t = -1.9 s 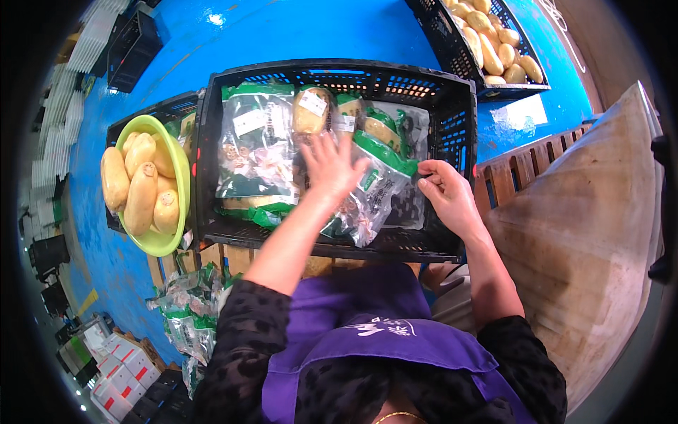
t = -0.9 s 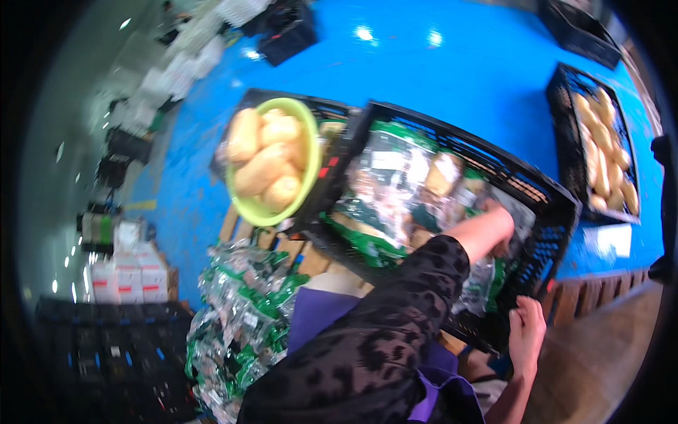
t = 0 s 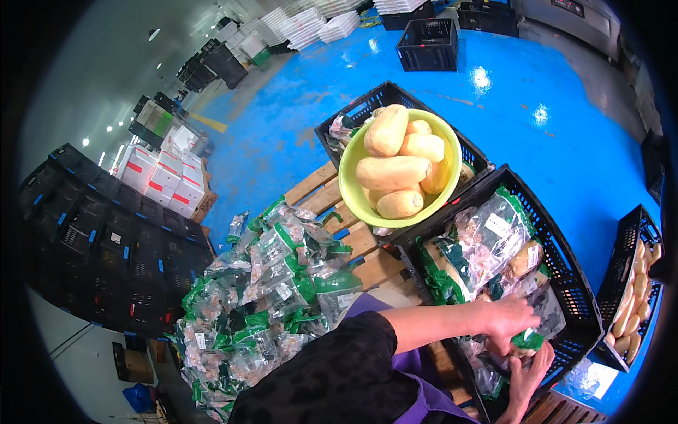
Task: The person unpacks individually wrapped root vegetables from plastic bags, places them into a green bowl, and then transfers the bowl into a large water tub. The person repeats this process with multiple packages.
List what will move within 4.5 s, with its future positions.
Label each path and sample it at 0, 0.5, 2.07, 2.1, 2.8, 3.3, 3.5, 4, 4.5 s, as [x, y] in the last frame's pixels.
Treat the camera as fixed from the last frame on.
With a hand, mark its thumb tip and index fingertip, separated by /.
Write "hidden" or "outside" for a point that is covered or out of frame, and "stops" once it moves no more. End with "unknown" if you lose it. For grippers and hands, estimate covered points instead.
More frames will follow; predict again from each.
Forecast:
green-topped lotus root bag: [517, 341] [502, 347] [505, 355] [505, 359] [499, 365] [496, 357] [497, 345] [530, 357] [548, 343]
left hand: [507, 353]/[526, 327] [488, 352]/[508, 333] [524, 332]/[518, 333] [524, 334]/[518, 335] [517, 341]/[512, 343] [520, 338]/[511, 339] [527, 308]/[519, 312] [498, 266]/[493, 266] [524, 320]/[519, 301]
right hand: [519, 361]/[541, 337] [504, 356]/[517, 340] [511, 346]/[519, 352] [510, 348]/[517, 353] [506, 351]/[512, 354] [517, 351]/[518, 354] [516, 349]/[517, 353] [563, 366]/[560, 367] [569, 368]/[563, 367]

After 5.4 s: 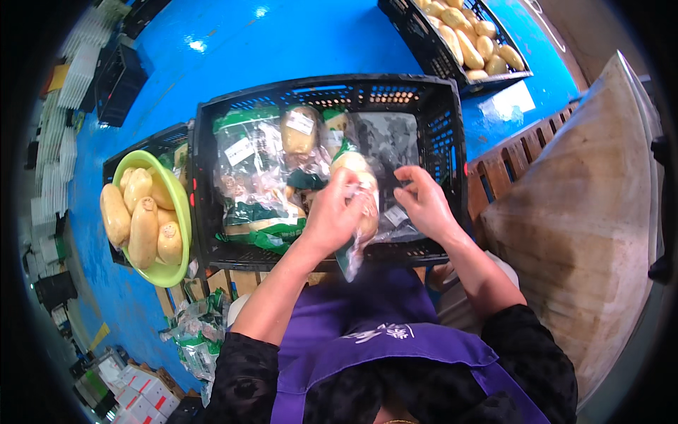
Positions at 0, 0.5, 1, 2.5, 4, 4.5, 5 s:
green-topped lotus root bag: [355, 201] [352, 196] [334, 194] [368, 201] [274, 240] stops
plump pale lotus root: [360, 212] [352, 199] [386, 165] [400, 177] [359, 197] [362, 189] [321, 178]
speckled pale lotus root: [352, 170] [395, 160] [377, 124] [377, 124] [377, 124] [377, 124] [383, 119]
left hand: [354, 191]/[350, 179] [314, 179]/[311, 165] [300, 164]/[296, 145] [364, 238]/[364, 210] [330, 175]/[345, 162] [325, 166]/[354, 188] [303, 166]/[314, 169]
right hand: [398, 191]/[401, 173] [407, 170]/[397, 164] [418, 187]/[421, 171] [433, 153]/[382, 169] [400, 172]/[361, 186] [399, 166]/[379, 160] [395, 148]/[396, 120]

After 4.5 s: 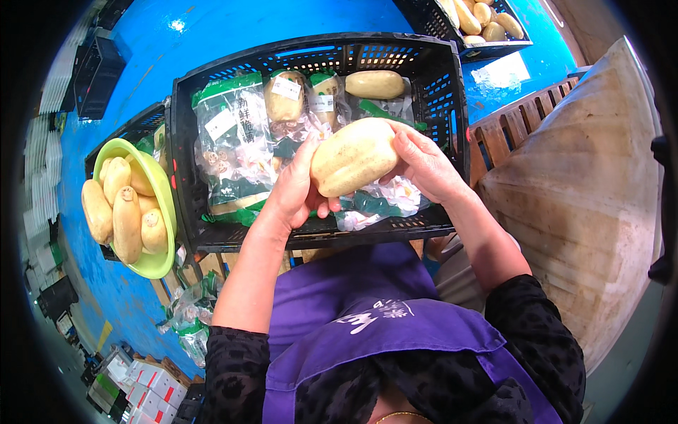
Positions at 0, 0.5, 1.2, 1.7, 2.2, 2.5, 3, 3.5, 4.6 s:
plump pale lotus root: [355, 157] [311, 146] [111, 187] [145, 173] [147, 172] [131, 187] [118, 259] [130, 258] [130, 258]
speckled pale lotus root: [374, 85] [374, 83] [351, 82] [190, 136] [176, 144] [177, 133] [167, 150] [177, 162] outside
left hand: [312, 133]/[346, 156] [288, 134]/[300, 137] [119, 187]/[106, 193] [168, 185]/[128, 170] [171, 185]/[135, 171] [147, 191]/[123, 188] [122, 253]/[116, 261] [101, 221]/[98, 196] [178, 160]/[183, 146]
right hand: [397, 130]/[373, 125] [388, 113]/[388, 84] [356, 90]/[351, 77] [185, 113]/[170, 153] [167, 130]/[162, 160] [173, 115]/[156, 154] [154, 141]/[150, 171] [166, 130]/[155, 186] outside

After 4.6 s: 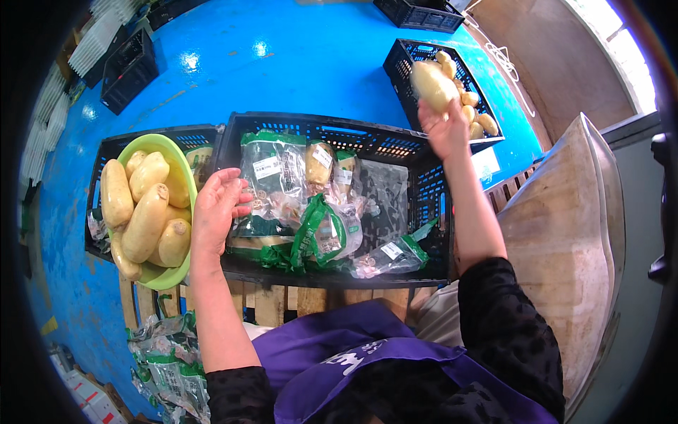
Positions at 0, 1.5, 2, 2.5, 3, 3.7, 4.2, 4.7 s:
green plastic bowl: [151, 212] [151, 212] [151, 212] [153, 220] [252, 221] [402, 226] [410, 227] [496, 254]
green-topped lotus root bag: [328, 229] [370, 224] [267, 284] [267, 284] hidden hidden hidden hidden
empty green-topped plastic bag: [271, 180] [367, 195] [374, 181] stops
plump pale lotus root: [125, 254] [125, 254] [125, 254] [124, 256] [208, 269] [365, 280] [378, 305] [461, 377]
left hand: [239, 179]/[240, 171] [232, 173]/[231, 166] [93, 227]/[95, 227] [103, 227]/[107, 230] [170, 225]/[173, 225] [317, 226]/[315, 222] [318, 244]/[316, 256] [331, 280]/[323, 299]
right hand: [449, 98]/[434, 95] [390, 205]/[391, 188] [271, 159]/[274, 146] [213, 194]/[212, 183] [351, 201]/[352, 185] [452, 236]/[455, 228] [458, 245]/[463, 239] [533, 263]/[534, 256]

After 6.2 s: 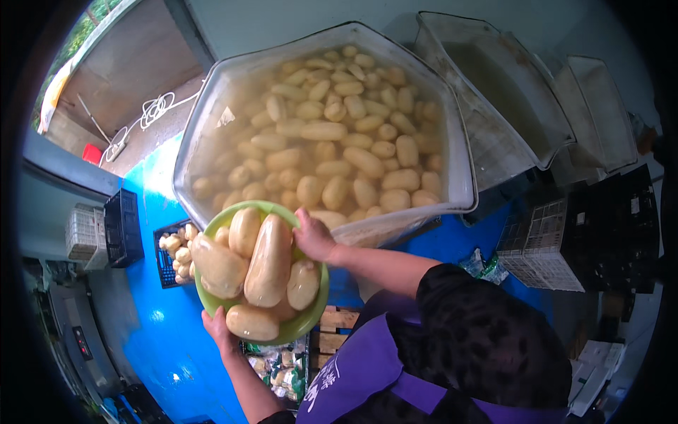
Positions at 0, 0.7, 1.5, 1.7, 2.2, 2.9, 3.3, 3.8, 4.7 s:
green plastic bowl: [261, 273] [271, 263] [347, 240] [402, 217] [557, 169] [574, 121] [562, 113] [526, 119] [499, 106]
plump pale lotus root: [252, 322] [242, 324] [285, 293] [334, 268] [505, 187] [529, 132] [524, 131] [492, 145] [470, 139]
left hand: [223, 306]/[219, 304] [213, 311]/[207, 310] [241, 276]/[237, 272] [277, 243]/[271, 237] [467, 153]/[466, 156] [513, 104]/[512, 103] [510, 107]/[507, 106] [480, 126]/[475, 126] [456, 122]/[450, 122]
right hand: [295, 229]/[298, 218] [283, 241]/[285, 229] [353, 208]/[356, 196] [410, 192]/[412, 179] [542, 169]/[542, 162] [559, 143]/[560, 140] [547, 130]/[546, 127] [517, 145]/[515, 144] [500, 145]/[499, 146]

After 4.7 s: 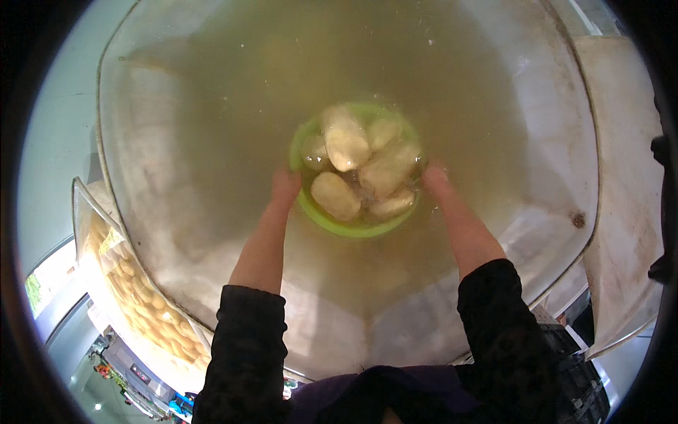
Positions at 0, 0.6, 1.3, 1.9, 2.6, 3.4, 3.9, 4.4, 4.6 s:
green plastic bowl: [358, 170] [367, 145] [353, 126] [353, 126] [353, 126] [353, 126] [353, 126] [383, 65] [384, 95]
short pale lotus root: hidden hidden hidden [364, 268] [379, 236] [382, 158] [350, 172] hidden hidden
left hand: [301, 172]/[294, 169] [307, 171]/[299, 168] [334, 214]/[327, 208] [352, 240]/[350, 237] [344, 228]/[345, 234] [387, 184]/[370, 145] [357, 188]/[342, 166] [346, 236]/[337, 224] [353, 242]/[343, 229]
right hand: [421, 175]/[423, 170] [425, 147]/[429, 137] [402, 220]/[405, 214] [377, 257]/[373, 258] [381, 199]/[360, 219] [391, 158]/[394, 135] [374, 119]/[375, 96] [385, 114]/[386, 107] [390, 142]/[390, 136]

